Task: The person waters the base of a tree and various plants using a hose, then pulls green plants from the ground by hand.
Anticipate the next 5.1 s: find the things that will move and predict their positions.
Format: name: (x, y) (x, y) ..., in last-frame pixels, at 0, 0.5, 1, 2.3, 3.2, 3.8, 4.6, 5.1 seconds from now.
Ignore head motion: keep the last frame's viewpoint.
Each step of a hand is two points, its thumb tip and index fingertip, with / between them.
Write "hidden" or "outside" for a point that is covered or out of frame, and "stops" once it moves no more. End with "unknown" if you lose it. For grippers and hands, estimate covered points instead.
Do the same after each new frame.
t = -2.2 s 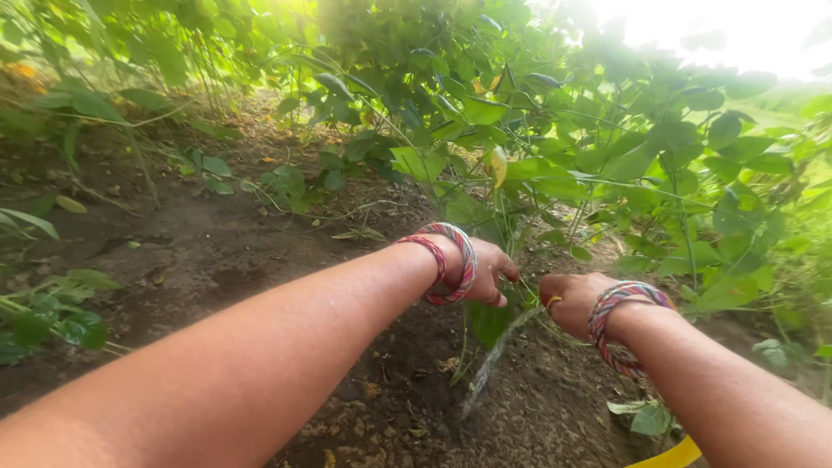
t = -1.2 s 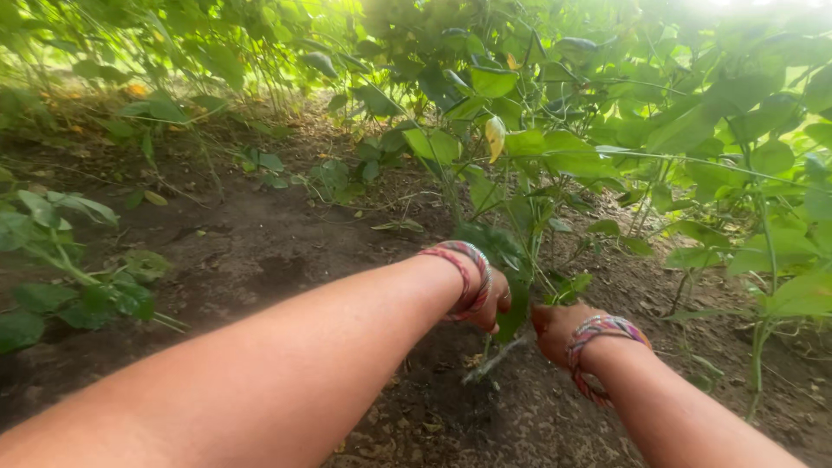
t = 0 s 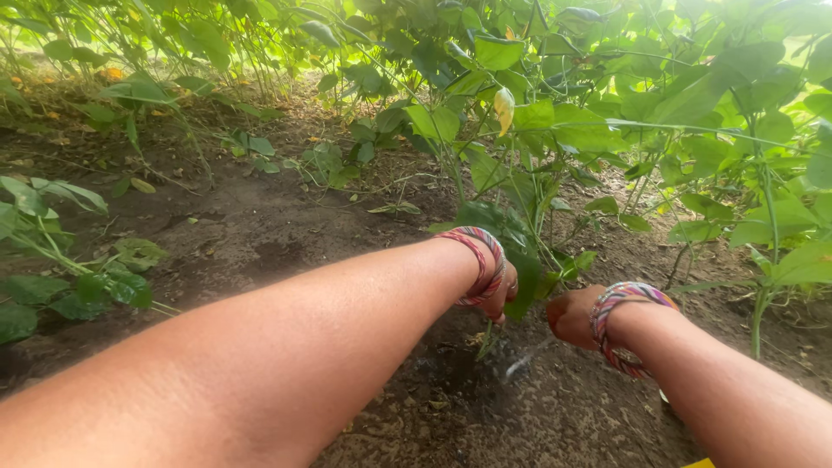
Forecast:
yellow garden hose: (702, 464) (661, 466) outside hidden outside outside outside hidden
left hand: (497, 324)/(503, 302) (488, 322)/(498, 299) (487, 322)/(493, 299) (625, 351)/(624, 342) outside outside outside outside
right hand: (564, 328)/(560, 334) (542, 320)/(536, 323) (546, 317)/(540, 320) (679, 367)/(664, 364) outside outside outside unknown

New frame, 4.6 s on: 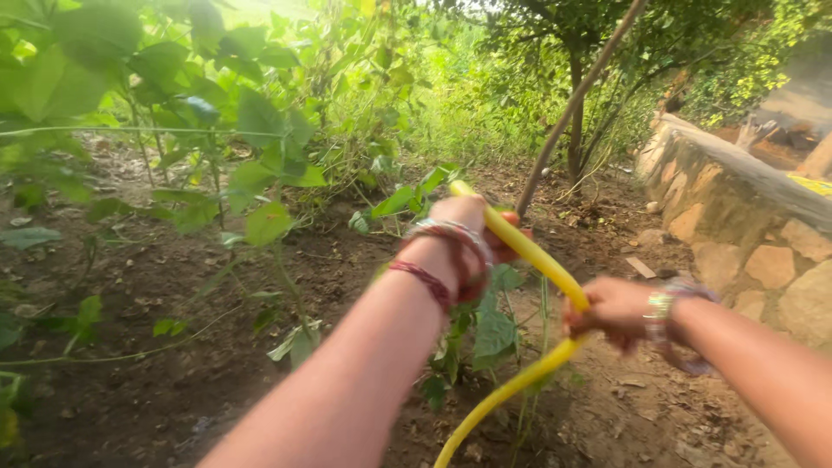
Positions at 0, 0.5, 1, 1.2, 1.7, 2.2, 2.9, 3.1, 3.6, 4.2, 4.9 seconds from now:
yellow garden hose: (553, 272) (629, 280) (678, 216) (610, 291) (630, 283) (634, 290) (681, 184) (663, 205) (591, 238) (584, 201) (577, 188)
left hand: (478, 201)/(496, 212) (553, 246)/(562, 253) (636, 148)/(640, 156) (613, 195)/(615, 204) (603, 215)/(594, 220) (633, 201)/(631, 202) (603, 174)/(607, 173) (601, 198)/(606, 199) (573, 229)/(575, 235) (555, 203)/(548, 208) (547, 152)/(550, 155)
right hand: (567, 323)/(573, 324) (685, 294)/(695, 287) (739, 197)/(741, 181) (673, 288)/(652, 254) (623, 249)/(618, 237) (655, 289)/(646, 284) (721, 168)/(700, 163) (694, 185)/(681, 181) (611, 241)/(601, 242) (587, 202)/(595, 206) (583, 188)/(596, 194)

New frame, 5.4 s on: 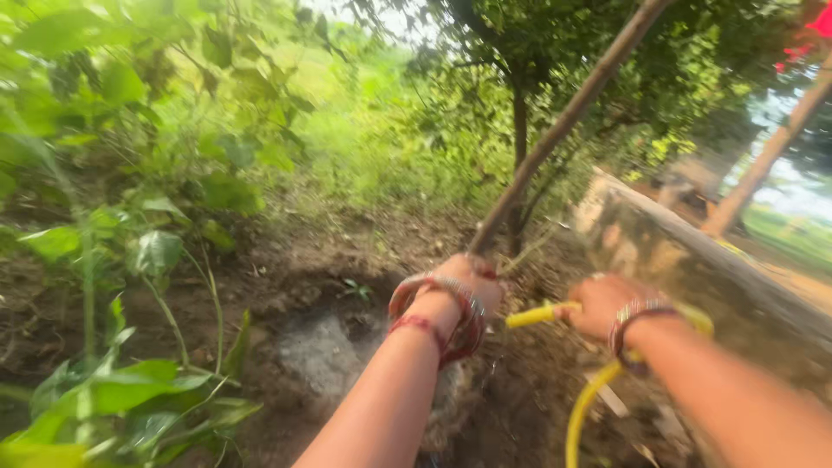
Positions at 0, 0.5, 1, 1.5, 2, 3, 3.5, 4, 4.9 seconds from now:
yellow garden hose: (553, 312) (527, 291) (529, 291) (527, 282) (515, 264) (538, 291) (503, 284) (489, 269) (463, 242)
left hand: (505, 285)/(501, 281) (537, 304)/(528, 289) (568, 274)/(552, 265) (560, 271)/(545, 257) (562, 252)/(537, 258) (453, 259)/(458, 237) (458, 268)/(462, 241) (454, 267)/(451, 248) (482, 258)/(472, 247)
right hand: (556, 312)/(573, 313) (534, 287)/(542, 289) (537, 286)/(540, 293) (531, 272)/(534, 275) (519, 269)/(519, 272) (476, 256)/(474, 254) (444, 247)/(436, 247) (422, 247)/(415, 250) (470, 240)/(462, 240)

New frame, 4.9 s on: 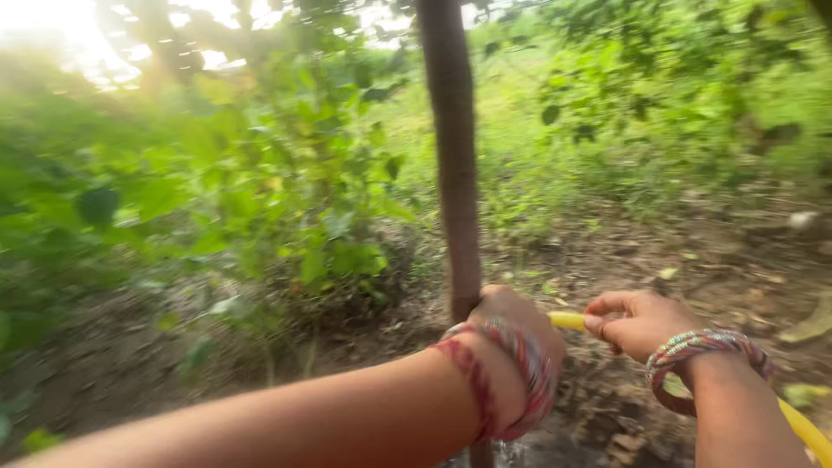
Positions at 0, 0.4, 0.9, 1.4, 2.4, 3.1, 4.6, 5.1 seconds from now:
yellow garden hose: (578, 321) (760, 256) outside outside outside (643, 258) (650, 354) (650, 354)
left hand: (524, 387)/(519, 357) (740, 259)/(727, 276) (807, 207)/outside outside (749, 284)/(755, 280) (621, 297)/(623, 283) (664, 401)/(687, 392) (655, 345)/(668, 337)
right hand: (586, 318)/(585, 314) (757, 295)/(782, 277) outside outside outside (802, 326)/(786, 327) (692, 366)/(681, 370) (690, 340)/(678, 343)

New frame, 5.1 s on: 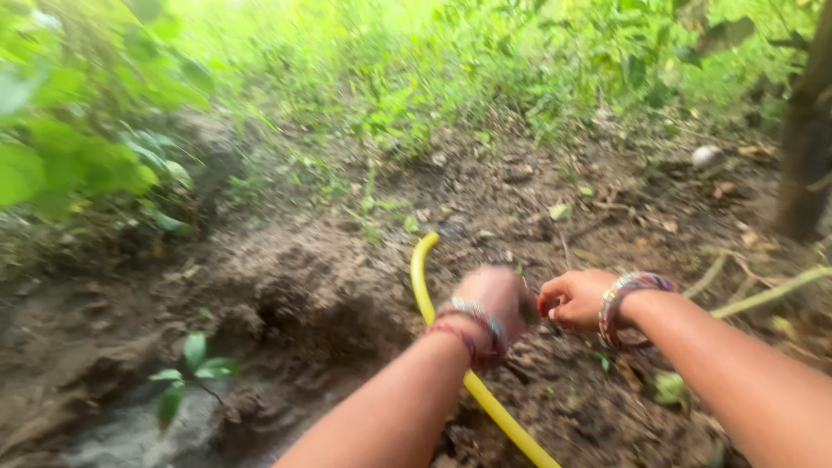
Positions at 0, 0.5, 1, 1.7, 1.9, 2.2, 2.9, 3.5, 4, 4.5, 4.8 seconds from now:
yellow garden hose: (476, 387) (434, 328) (471, 259) (464, 352) (464, 352) hidden hidden hidden hidden hidden hidden
left hand: (516, 329)/(534, 317) (389, 232)/(382, 218) (379, 196)/(372, 186) (432, 194)/(434, 171) (522, 132)/(514, 131) (567, 134)/(546, 130) (616, 127)/(609, 122) (630, 186)/(618, 173) (642, 185)/(604, 185) (605, 171)/(619, 170) (592, 180)/(584, 170)
right hand: (559, 314)/(545, 315) (424, 318)/(443, 299) (488, 265)/(467, 257) (465, 223)/(461, 207) (541, 204)/(532, 192) (588, 172)/(570, 162) (718, 165)/(694, 156) (767, 224)/(739, 219) (704, 233)/(693, 232) (700, 204)/(676, 209) (681, 185)/(655, 193)

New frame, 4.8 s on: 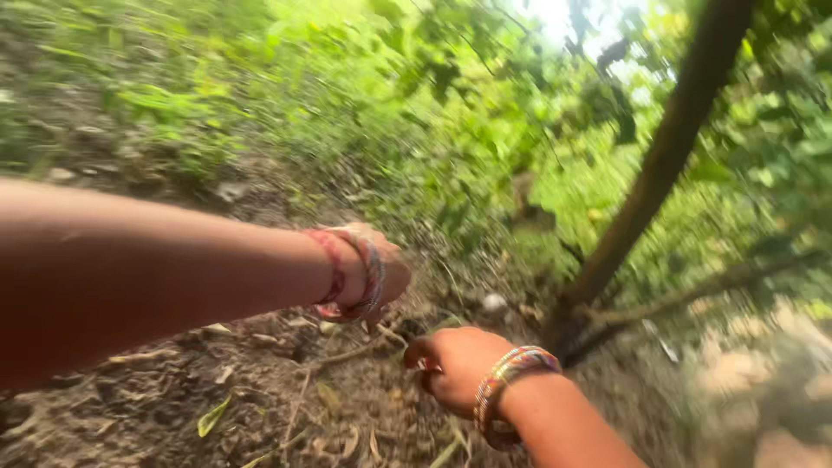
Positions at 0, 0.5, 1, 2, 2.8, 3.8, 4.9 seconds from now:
left hand: (356, 334)/(356, 316) (274, 282)/(269, 279) (299, 212)/(301, 215) (39, 249)/(73, 265) outside (77, 183)/(87, 195) (18, 276)/(50, 266)
right hand: (437, 385)/(414, 376) (360, 280)/(350, 274) (359, 269)/(360, 259) (132, 261)/(141, 256) (122, 276)/(133, 269) (164, 271)/(163, 263) (166, 259)/(167, 256)

